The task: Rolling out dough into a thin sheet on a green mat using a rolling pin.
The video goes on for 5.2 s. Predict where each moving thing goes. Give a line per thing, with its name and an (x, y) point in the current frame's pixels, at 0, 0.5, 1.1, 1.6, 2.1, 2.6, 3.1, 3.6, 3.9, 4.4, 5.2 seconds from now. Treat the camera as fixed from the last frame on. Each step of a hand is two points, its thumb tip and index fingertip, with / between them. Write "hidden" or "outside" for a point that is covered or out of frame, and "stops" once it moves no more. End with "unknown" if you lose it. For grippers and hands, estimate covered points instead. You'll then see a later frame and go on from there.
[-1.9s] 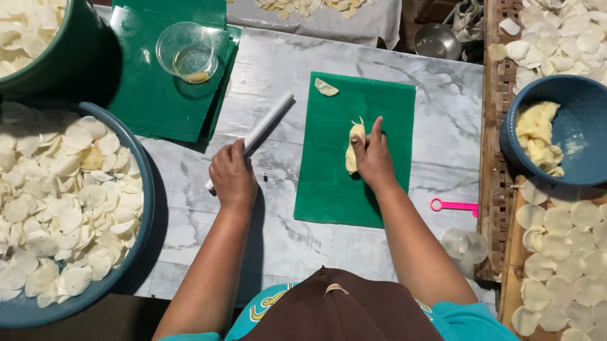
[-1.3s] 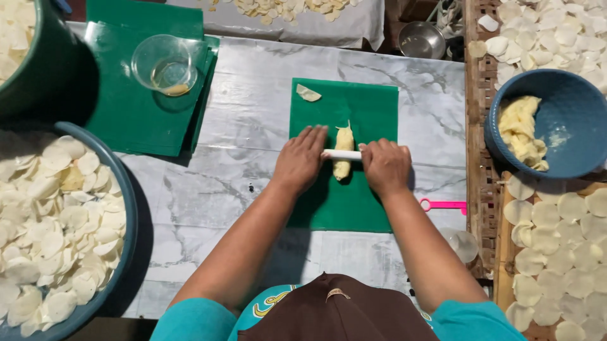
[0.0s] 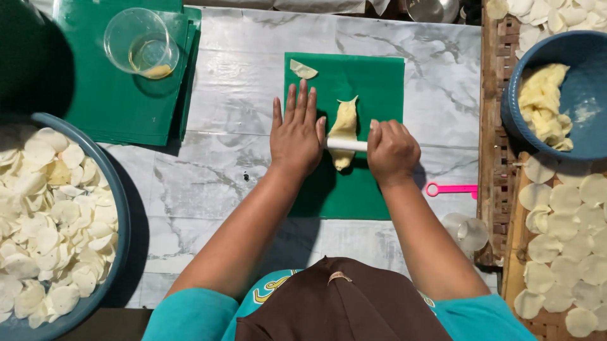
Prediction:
white rolling pin: (345, 145) (341, 153) (342, 154) (344, 167) (341, 180) (343, 168) (348, 148) (343, 168) (341, 173) (339, 170) (343, 152)
pale yellow dough piece: (343, 135) (342, 136) (343, 135) (347, 144) (343, 151) (340, 155) (346, 153) (341, 152) stops
left hand: (325, 120)/(313, 90) (319, 136)/(310, 105) (320, 141)/(310, 110) (318, 147)/(312, 117) (316, 175)/(306, 145) (313, 169)/(304, 145) (324, 113)/(313, 79) (312, 168)/(303, 142) (323, 139)/(313, 114) (316, 130)/(301, 103) (317, 144)/(310, 120)
right hand: (370, 123)/(378, 141) (361, 146)/(382, 120) (354, 162)/(364, 137) (363, 163)/(377, 138) (360, 188)/(371, 162) (379, 177)/(368, 157) (373, 114)/(394, 87) (366, 174)/(383, 148) (356, 155)/(369, 165) (363, 141)/(380, 118) (366, 164)/(364, 140)

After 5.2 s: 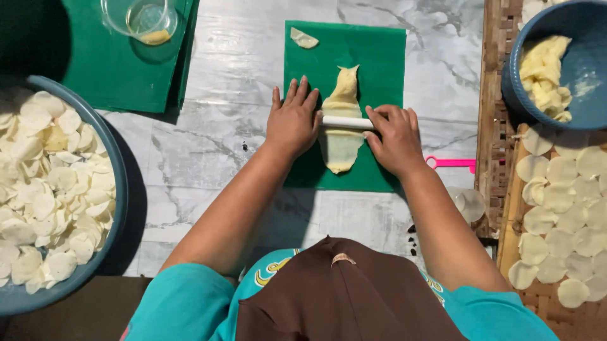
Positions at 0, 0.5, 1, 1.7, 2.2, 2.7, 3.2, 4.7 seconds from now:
white rolling pin: (345, 122) (342, 135) (339, 147) (340, 169) (328, 137) (330, 159) (331, 140) (333, 139)
left hand: (319, 114)/(313, 90) (317, 112)/(307, 81) (313, 101)/(300, 71) (305, 173)/(304, 163) (288, 157)/(287, 145) (296, 161)/(299, 150) (306, 113)/(293, 84) (309, 120)/(295, 94)
right hand: (368, 135)/(367, 109) (366, 119)/(375, 95) (365, 110)/(383, 88) (359, 179)/(364, 170) (341, 168)/(346, 157) (358, 148)/(363, 129) (352, 109)/(367, 84) (355, 126)/(366, 101)

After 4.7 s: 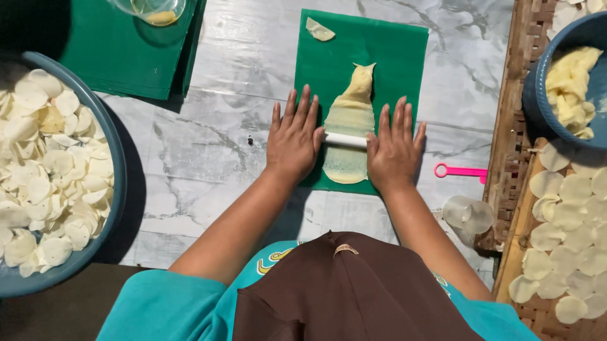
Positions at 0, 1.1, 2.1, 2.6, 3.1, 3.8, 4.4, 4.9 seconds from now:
white rolling pin: (345, 140) (337, 183) (346, 110) (339, 128) (339, 132) (345, 94) (346, 92) (345, 101)
left hand: (322, 119)/(310, 91) (299, 188)/(308, 162) (327, 74)/(316, 43) (318, 125)/(316, 92) (321, 136)/(323, 123) (333, 84)/(337, 57) (327, 75)/(319, 47) (321, 71)/(313, 39)
right hand: (369, 129)/(383, 103) (366, 189)/(369, 165) (369, 75)/(387, 45) (358, 128)/(371, 102) (371, 67)/(372, 72) (376, 90)/(385, 67) (369, 86)/(383, 61) (378, 81)/(385, 52)

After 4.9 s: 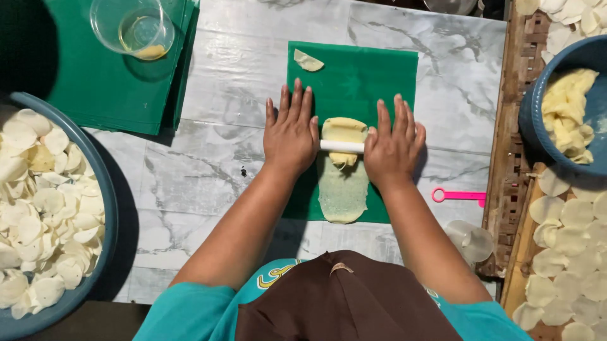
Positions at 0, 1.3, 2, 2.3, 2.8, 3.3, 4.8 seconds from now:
white rolling pin: (341, 147) (343, 144) (342, 131) (336, 146) (334, 160) (338, 160) (330, 197)
pale yellow dough piece: (343, 170) (345, 161) (343, 151) stops
left hand: (317, 120)/(309, 90) (313, 151)/(318, 133) (320, 96)/(315, 63) (309, 139)/(303, 111) (306, 143)/(304, 109) (314, 150)/(308, 120) (305, 183)/(299, 153)
right hand: (373, 128)/(379, 101) (375, 155)/(370, 134) (365, 109)/(380, 81) (361, 146)/(375, 121) (362, 153)/(373, 127) (354, 169)/(367, 141) (351, 199)/(362, 171)

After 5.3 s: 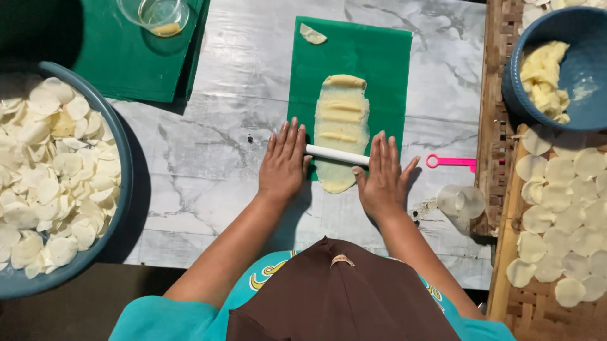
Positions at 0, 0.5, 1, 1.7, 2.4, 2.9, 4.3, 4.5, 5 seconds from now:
white rolling pin: (337, 155) (339, 121) (340, 130) (405, 118) (364, 128) (340, 111) (344, 119) (342, 126) (336, 125)
left hand: (312, 156)/(304, 127) (316, 81)/(302, 50) (317, 146)/(306, 116) (320, 22)/outside (282, 40)/(283, 18) (317, 72)/(304, 41) (319, 86)/(308, 55) (318, 105)/(309, 75) (310, 93)/(295, 63)
right hand: (354, 166)/(375, 138) (361, 86)/(379, 63) (366, 104)/(374, 83) (399, 161)/(412, 156) (391, 151)/(390, 130) (358, 96)/(375, 70) (369, 94)/(388, 70) (369, 113)/(384, 87) (360, 107)/(377, 78)

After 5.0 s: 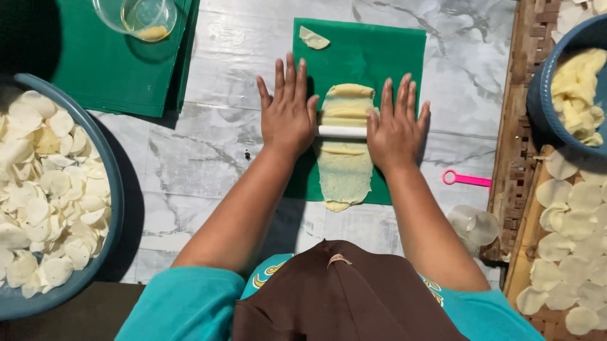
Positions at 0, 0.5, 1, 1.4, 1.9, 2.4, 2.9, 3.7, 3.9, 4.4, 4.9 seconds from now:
white rolling pin: (342, 132) (348, 142) (344, 149) (345, 159) (338, 184) (338, 186) (341, 211) (355, 113) (353, 126) (358, 117) (351, 104)
pale yellow dough piece: (345, 147) (351, 138) (349, 140) (348, 144) (345, 150) (345, 150) (349, 161) (352, 151) (351, 153) (351, 154) (348, 147)
left hand: (315, 97)/(299, 62) (316, 93)/(305, 58) (313, 122)/(305, 89) (310, 105)/(294, 68) (310, 169)/(307, 135) (310, 173)/(302, 138) (294, 208)/(310, 198) (325, 58)/(306, 22) (327, 85)/(311, 44) (323, 114)/(332, 102) (330, 91)/(324, 59)
right hand: (369, 112)/(390, 80) (390, 98)/(408, 72) (377, 132)/(391, 104) (382, 117)/(409, 91) (371, 171)/(385, 142) (369, 176)/(378, 145) (385, 220)/(374, 205) (385, 66)/(411, 33) (381, 99)/(399, 67) (386, 130)/(390, 100) (371, 98)/(396, 66)

